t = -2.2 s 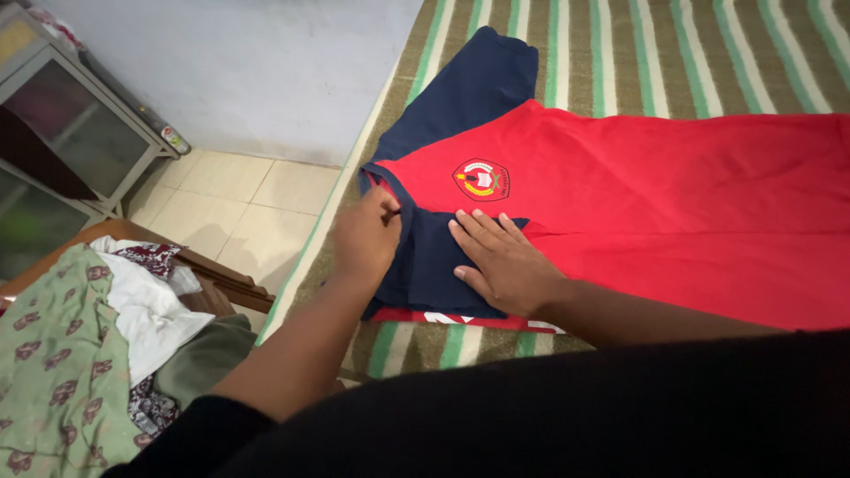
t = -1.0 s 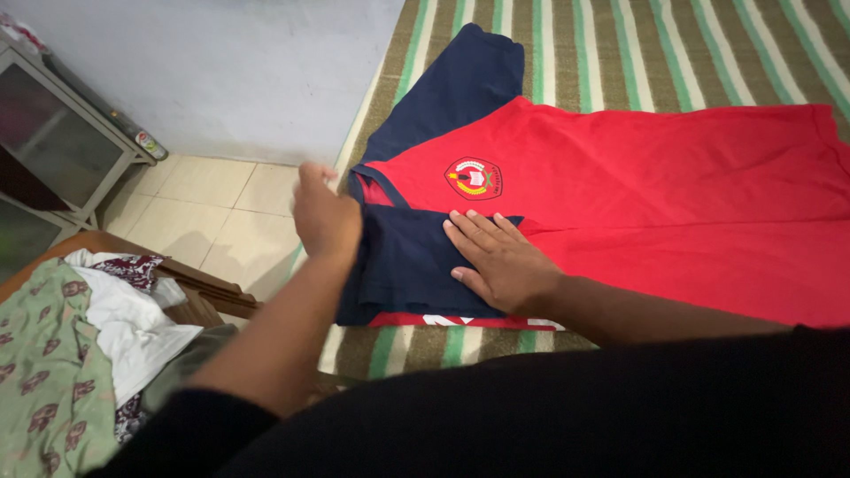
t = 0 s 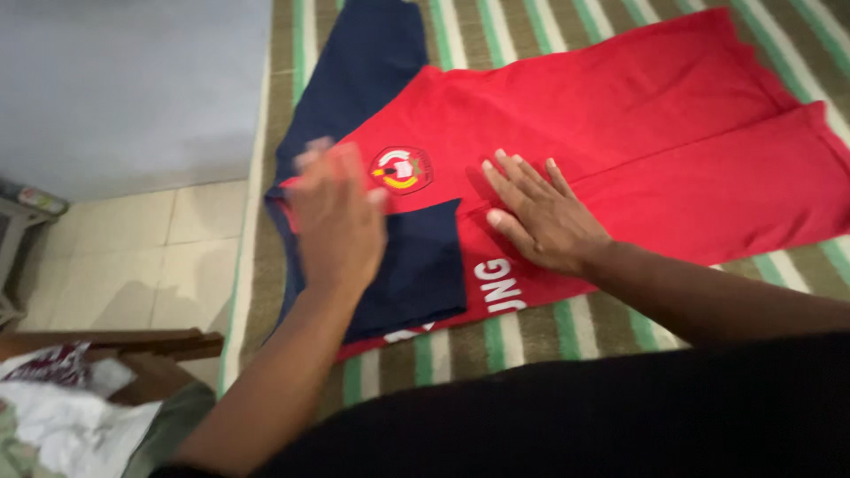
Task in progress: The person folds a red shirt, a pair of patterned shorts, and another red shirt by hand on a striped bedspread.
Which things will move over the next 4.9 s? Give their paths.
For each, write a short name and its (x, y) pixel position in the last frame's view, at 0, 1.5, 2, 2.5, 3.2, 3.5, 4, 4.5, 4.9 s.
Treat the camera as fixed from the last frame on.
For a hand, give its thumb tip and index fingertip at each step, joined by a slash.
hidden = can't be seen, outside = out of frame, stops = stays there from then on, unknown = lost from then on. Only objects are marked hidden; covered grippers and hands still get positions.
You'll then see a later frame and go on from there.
red T-shirt with navy sleeves: (545, 179) (577, 195) (568, 199) (572, 218) (563, 237) (535, 243) (508, 241) (534, 245) (527, 244)
left hand: (380, 200)/(344, 151) (348, 109)/(333, 114) (303, 91)/(305, 98) (306, 209)/(294, 226) (295, 203)/(293, 214) (371, 175)/(356, 160) (358, 185)/(337, 177) (327, 195)/(319, 190) (323, 211)/(291, 212)
right hand: (494, 218)/(491, 165) (731, 35)/(726, 22) (800, 67)/(819, 66) (817, 118)/(814, 130) (662, 118)/(645, 111) (426, 159)/(414, 141) (408, 172)/(407, 154) (425, 153)/(437, 157) (426, 187)/(425, 208)

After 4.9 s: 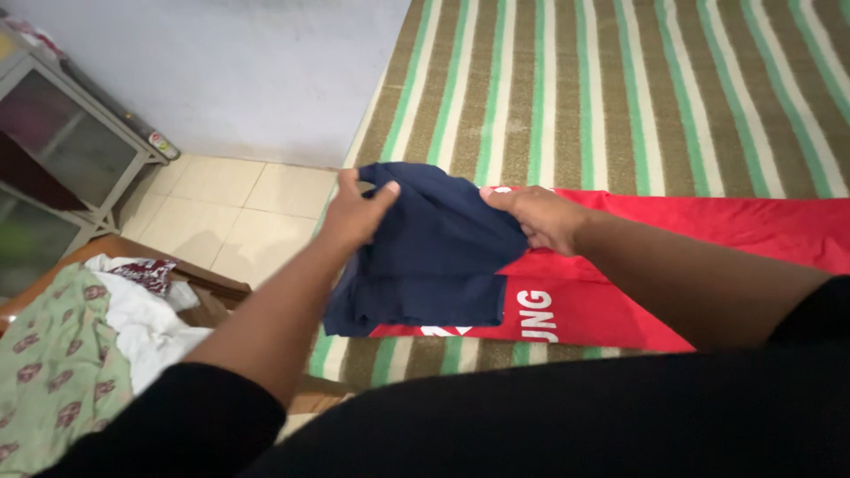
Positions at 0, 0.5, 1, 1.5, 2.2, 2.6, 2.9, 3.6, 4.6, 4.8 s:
red T-shirt with navy sleeves: (564, 272) (571, 270) (570, 275) (594, 274) (629, 291) (606, 275) (559, 256) (709, 283) (821, 277) (769, 266)
left hand: (391, 188)/(362, 183) (395, 224)/(364, 196) (382, 258)/(370, 219) (480, 235)/(454, 190) (571, 255)/(565, 212) (406, 244)/(379, 208) (384, 262)/(335, 231) (757, 200)/(645, 139) (682, 245)/(663, 199) (633, 208)/(603, 169)
right hand: (487, 193)/(479, 213) (489, 206)/(492, 229) (480, 243)/(492, 217) (519, 224)/(538, 179) (807, 232)/(836, 212) (469, 214)/(459, 197) (399, 213)/(399, 206) (739, 207)/(710, 211) (711, 253)/(712, 214) (778, 222)/(782, 190)

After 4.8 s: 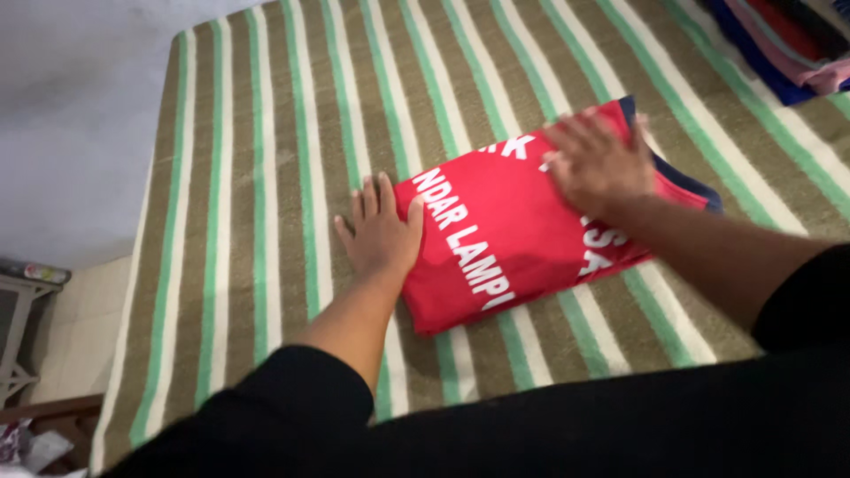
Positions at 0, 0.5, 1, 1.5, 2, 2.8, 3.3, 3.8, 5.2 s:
red T-shirt with navy sleeves: (531, 219) (513, 199) (536, 202) (575, 195) outside outside outside stops
left hand: (419, 198)/(381, 169) (441, 233)/(415, 195) (451, 186)/(431, 141) (475, 202)/(414, 125) outside outside (817, 218)/(727, 111) (397, 335)/(274, 302) outside
right hand: (549, 160)/(547, 123) (623, 171)/(637, 127) (632, 208)/(537, 213) (759, 132)/(706, 110) outside outside (794, 143)/(801, 81) (380, 279)/(364, 219) (63, 452)/(70, 447)

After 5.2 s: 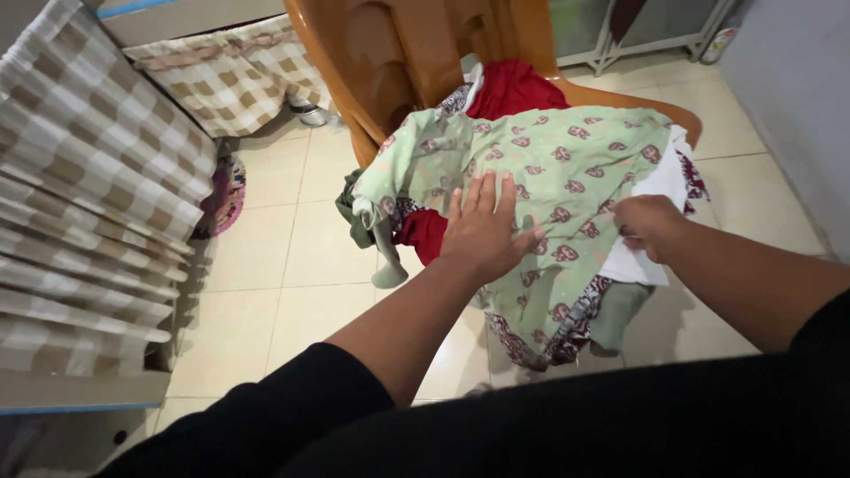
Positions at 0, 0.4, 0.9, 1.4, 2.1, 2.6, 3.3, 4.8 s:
light green patterned shorts: (545, 199) (543, 186) (513, 203) (593, 236) outside outside outside hidden
left hand: (540, 232)/(505, 174) (548, 194)/(522, 164) (573, 200)/(553, 166) (806, 266)/(798, 209) outside outside outside unknown
right hand: (614, 212)/(613, 212) (596, 181)/(604, 181) (612, 203)/(598, 208) (737, 190)/(702, 192) outside outside unknown

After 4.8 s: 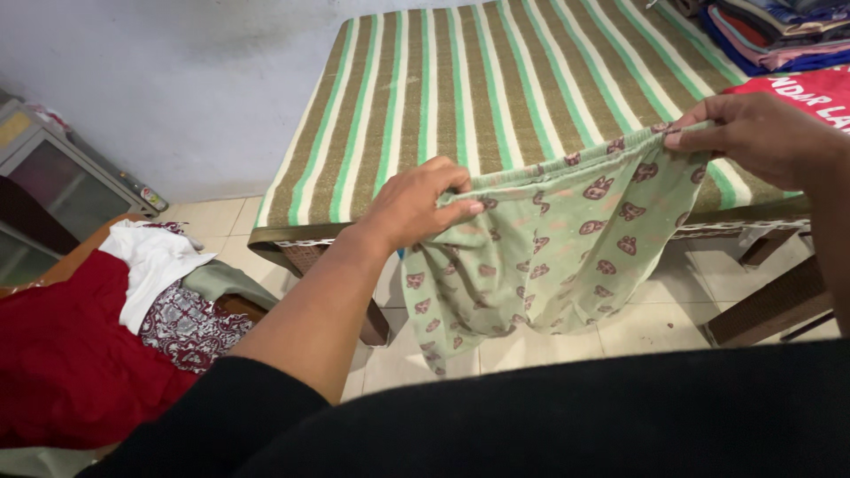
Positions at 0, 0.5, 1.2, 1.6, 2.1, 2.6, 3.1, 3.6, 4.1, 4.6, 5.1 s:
light green patterned shorts: (551, 252) (573, 247) (496, 287) (448, 265) (465, 274) (490, 281) (566, 243) (667, 228) (630, 139) (524, 150) (519, 143)
left hand: (477, 213)/(457, 202) (493, 216)/(536, 176) (503, 156)/(485, 154) (462, 219)/(502, 169) (456, 214)/(514, 148) (473, 209)/(547, 149) (506, 172)/(576, 115) (580, 159)/(621, 85) (487, 87)/(491, 48) (398, 121)/(395, 110) (372, 117)/(368, 129)
right hand: (670, 140)/(675, 146) (669, 112)/(679, 110) (491, 252)/(489, 241) (546, 274)/(537, 280) (550, 297)/(536, 327) (555, 328)/(554, 346) (714, 259)/(697, 261) (823, 199)/(804, 193) (764, 48)/(771, 65) (559, 93)/(569, 100) (527, 111)/(527, 94)

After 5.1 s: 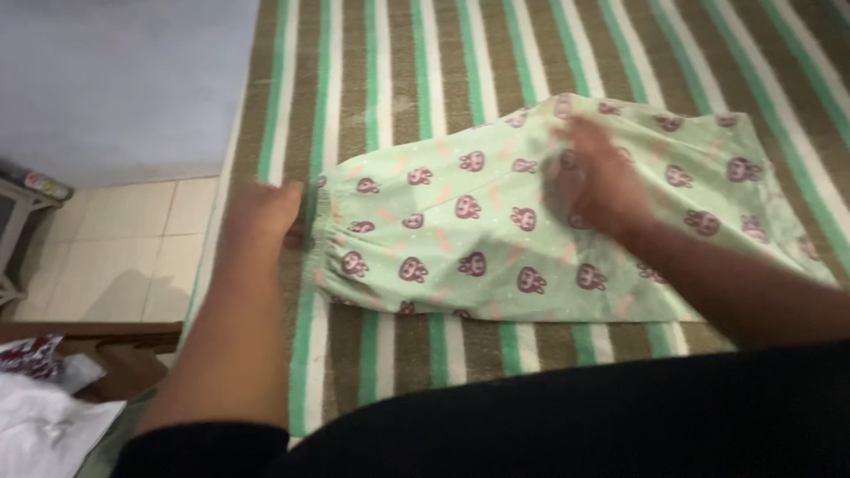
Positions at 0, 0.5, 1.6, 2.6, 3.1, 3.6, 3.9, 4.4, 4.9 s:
light green patterned shorts: (545, 219) (565, 203) (572, 215) (565, 221) (566, 221) (569, 233) (556, 231) (542, 241) (601, 241)
left hand: (302, 187)/(300, 197) (467, 194)/(452, 155) (566, 123)/(587, 94) (585, 182)/(589, 161) (593, 181)/(584, 177) (594, 186)/(577, 140) (497, 177)/(480, 137) (352, 229)/(304, 205) (525, 139)/(435, 88)
right hand: (559, 169)/(559, 132) (635, 183)/(636, 144) (694, 123)/(697, 103) (733, 162)/(734, 153) (748, 156)/(741, 159) (645, 163)/(696, 137) (721, 155)/(751, 126) (550, 138)/(564, 116) (546, 95)/(468, 124)

